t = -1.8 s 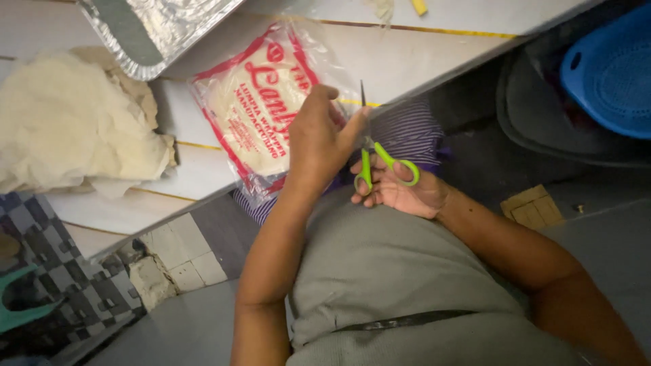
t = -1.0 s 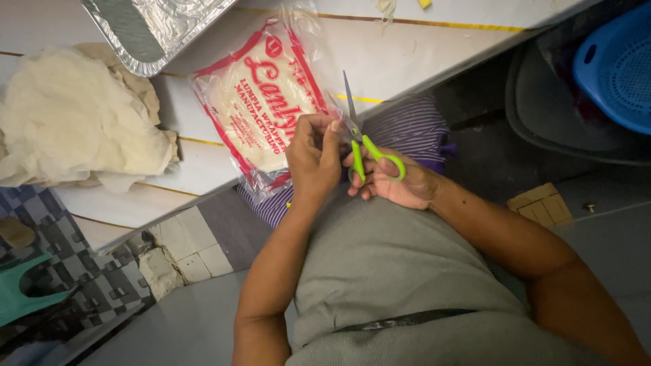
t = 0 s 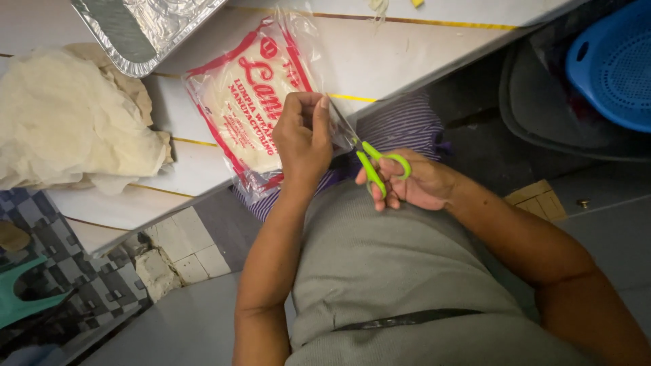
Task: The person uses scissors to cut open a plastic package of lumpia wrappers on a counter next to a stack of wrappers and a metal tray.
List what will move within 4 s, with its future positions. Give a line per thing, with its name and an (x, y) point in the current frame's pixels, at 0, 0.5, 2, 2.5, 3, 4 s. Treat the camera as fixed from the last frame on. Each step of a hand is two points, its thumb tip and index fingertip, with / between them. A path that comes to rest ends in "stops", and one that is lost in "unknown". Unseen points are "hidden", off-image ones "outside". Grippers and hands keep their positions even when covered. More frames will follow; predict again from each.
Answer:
green-handled scissors: (361, 146) (347, 137) (346, 136) (343, 132) (345, 136) (351, 135)
red-printed plastic package of lumpia wrappers: (258, 104) (256, 106) (258, 108) (256, 109) (259, 112) (270, 113)
left hand: (325, 100)/(323, 102) (315, 102)/(317, 105) (311, 109)/(313, 112) (316, 113)/(318, 118) (313, 123)/(313, 125) (329, 115)/(324, 118)
right hand: (382, 159)/(364, 181) (363, 156)/(342, 163) (358, 155)/(348, 166) (358, 149)/(345, 161) (358, 154)/(345, 166) (365, 155)/(346, 159)

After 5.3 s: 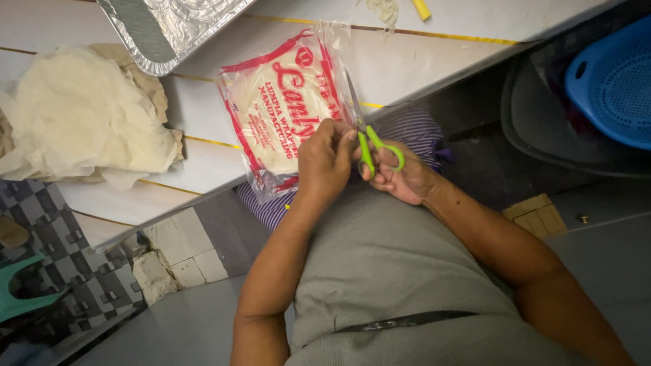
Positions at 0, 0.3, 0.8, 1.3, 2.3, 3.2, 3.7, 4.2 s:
green-handled scissors: (364, 131) (366, 140) (373, 149) (376, 148) (370, 135) (371, 133) (368, 132) (374, 138)
left hand: (353, 133)/(349, 138) (345, 105)/(331, 96) (328, 81)/(357, 34) (345, 42)/(342, 31) (328, 73)/(323, 49) (347, 98)/(331, 71) (341, 102)/(331, 75) (337, 102)/(329, 74)
right hand: (381, 148)/(361, 153) (374, 166)/(359, 163) (381, 175)/(367, 177) (385, 172)/(368, 177) (382, 157)/(361, 160) (383, 156)/(361, 156) (383, 157)/(358, 153) (392, 160)/(365, 157)

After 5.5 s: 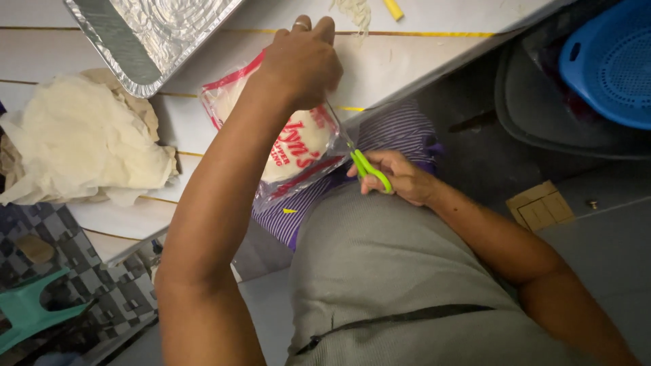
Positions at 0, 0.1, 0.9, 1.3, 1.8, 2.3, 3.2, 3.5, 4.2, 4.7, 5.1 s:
green-handled scissors: (355, 151) (354, 152) (360, 145) (353, 134) (350, 132) (350, 132) (348, 133) (349, 133) (355, 128) (348, 118) (346, 115)
left hand: (320, 77)/(321, 80) (323, 53)/(322, 53) (321, 87)/(305, 80) (326, 107)/(320, 111) (330, 110)/(315, 92) (327, 121)/(315, 98) (328, 127)/(313, 89) (329, 130)/(314, 91) (313, 67)/(311, 82) (308, 73)/(312, 82) (308, 73)/(312, 84)
right hand: (364, 183)/(350, 175) (364, 183)/(350, 176) (376, 173)/(354, 170) (370, 155)/(347, 159) (363, 154)/(346, 158) (365, 153)/(346, 157) (354, 160)/(349, 159) (354, 161)/(350, 160) (369, 154)/(347, 155) (362, 140)/(347, 141) (357, 136)/(345, 142)

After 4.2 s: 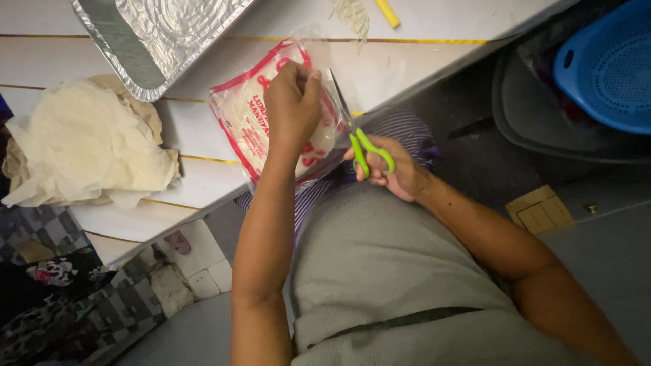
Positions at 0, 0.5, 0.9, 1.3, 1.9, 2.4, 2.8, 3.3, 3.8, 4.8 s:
green-handled scissors: (354, 131) (347, 122) (345, 119) (343, 121) (343, 116) (343, 116) (346, 116) (342, 115) (342, 115) (336, 102)
left hand: (314, 72)/(311, 87) (308, 78)/(312, 86) (308, 78)/(312, 88) (306, 78)/(308, 95) (311, 81)/(313, 94) (306, 83)/(310, 97) (321, 80)/(319, 97) (320, 96)/(319, 107) (317, 101)/(318, 107) (318, 105)/(321, 113)
right hand: (368, 156)/(346, 157) (361, 142)/(346, 144) (356, 139)/(344, 145) (350, 148)/(345, 148) (354, 133)/(342, 141) (355, 129)/(342, 141) (356, 132)/(344, 142) (352, 129)/(342, 139) (352, 131)/(344, 141) (346, 113)/(343, 129)

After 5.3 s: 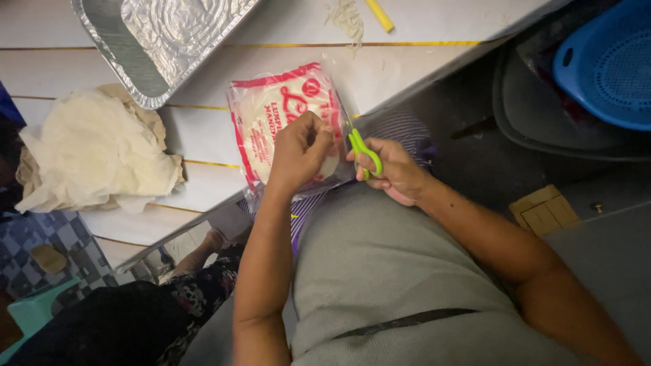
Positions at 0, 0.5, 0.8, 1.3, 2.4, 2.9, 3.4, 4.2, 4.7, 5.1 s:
green-handled scissors: (352, 131) (355, 130) (357, 135) (354, 129) (357, 133) (359, 135) (360, 135) (357, 126) (351, 116) (350, 115)
left hand: (330, 129)/(325, 138) (326, 98)/(325, 104) (327, 103)/(324, 112) (328, 102)/(326, 109) (335, 72)/(323, 69) (331, 79)/(326, 64) (326, 56)/(330, 50) (336, 92)/(323, 76) (326, 106)/(318, 83) (331, 106)/(318, 83)
right hand: (355, 155)/(355, 159) (365, 145)/(355, 154) (367, 151)/(353, 161) (363, 145)/(352, 153) (365, 156)/(352, 157) (365, 159)/(353, 160) (367, 160)/(355, 160) (365, 145)/(350, 152) (357, 134)/(349, 139) (356, 131)/(349, 140)

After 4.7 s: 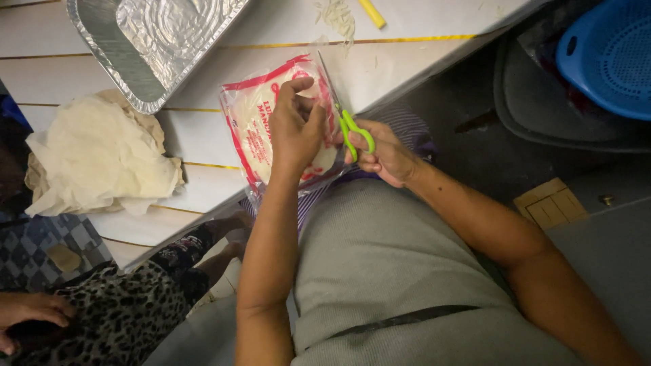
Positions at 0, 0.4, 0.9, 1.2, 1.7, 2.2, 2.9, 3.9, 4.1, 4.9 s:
green-handled scissors: (343, 115) (342, 114) (341, 112) (348, 115) (345, 113) (363, 125) (368, 129) (357, 124) (360, 124) (363, 122)
red-printed plastic package of lumpia wrappers: (283, 123) (283, 124) (282, 124) (286, 126) (286, 126) (289, 128) (298, 129) stops
left hand: (317, 105)/(309, 82) (323, 105)/(309, 82) (325, 110)/(311, 87) (328, 113)/(312, 89) (333, 118)/(318, 95) (325, 102)/(311, 71) (366, 77)/(344, 32) (339, 84)/(327, 58) (352, 77)/(335, 42) (329, 68)/(334, 45)
right hand: (349, 133)/(342, 138) (348, 130)/(342, 139) (347, 129)/(340, 136) (359, 132)/(348, 139) (349, 130)/(345, 137) (374, 146)/(361, 148) (380, 149)/(355, 154) (365, 148)/(347, 148) (368, 149)/(349, 148) (372, 148)/(350, 148)

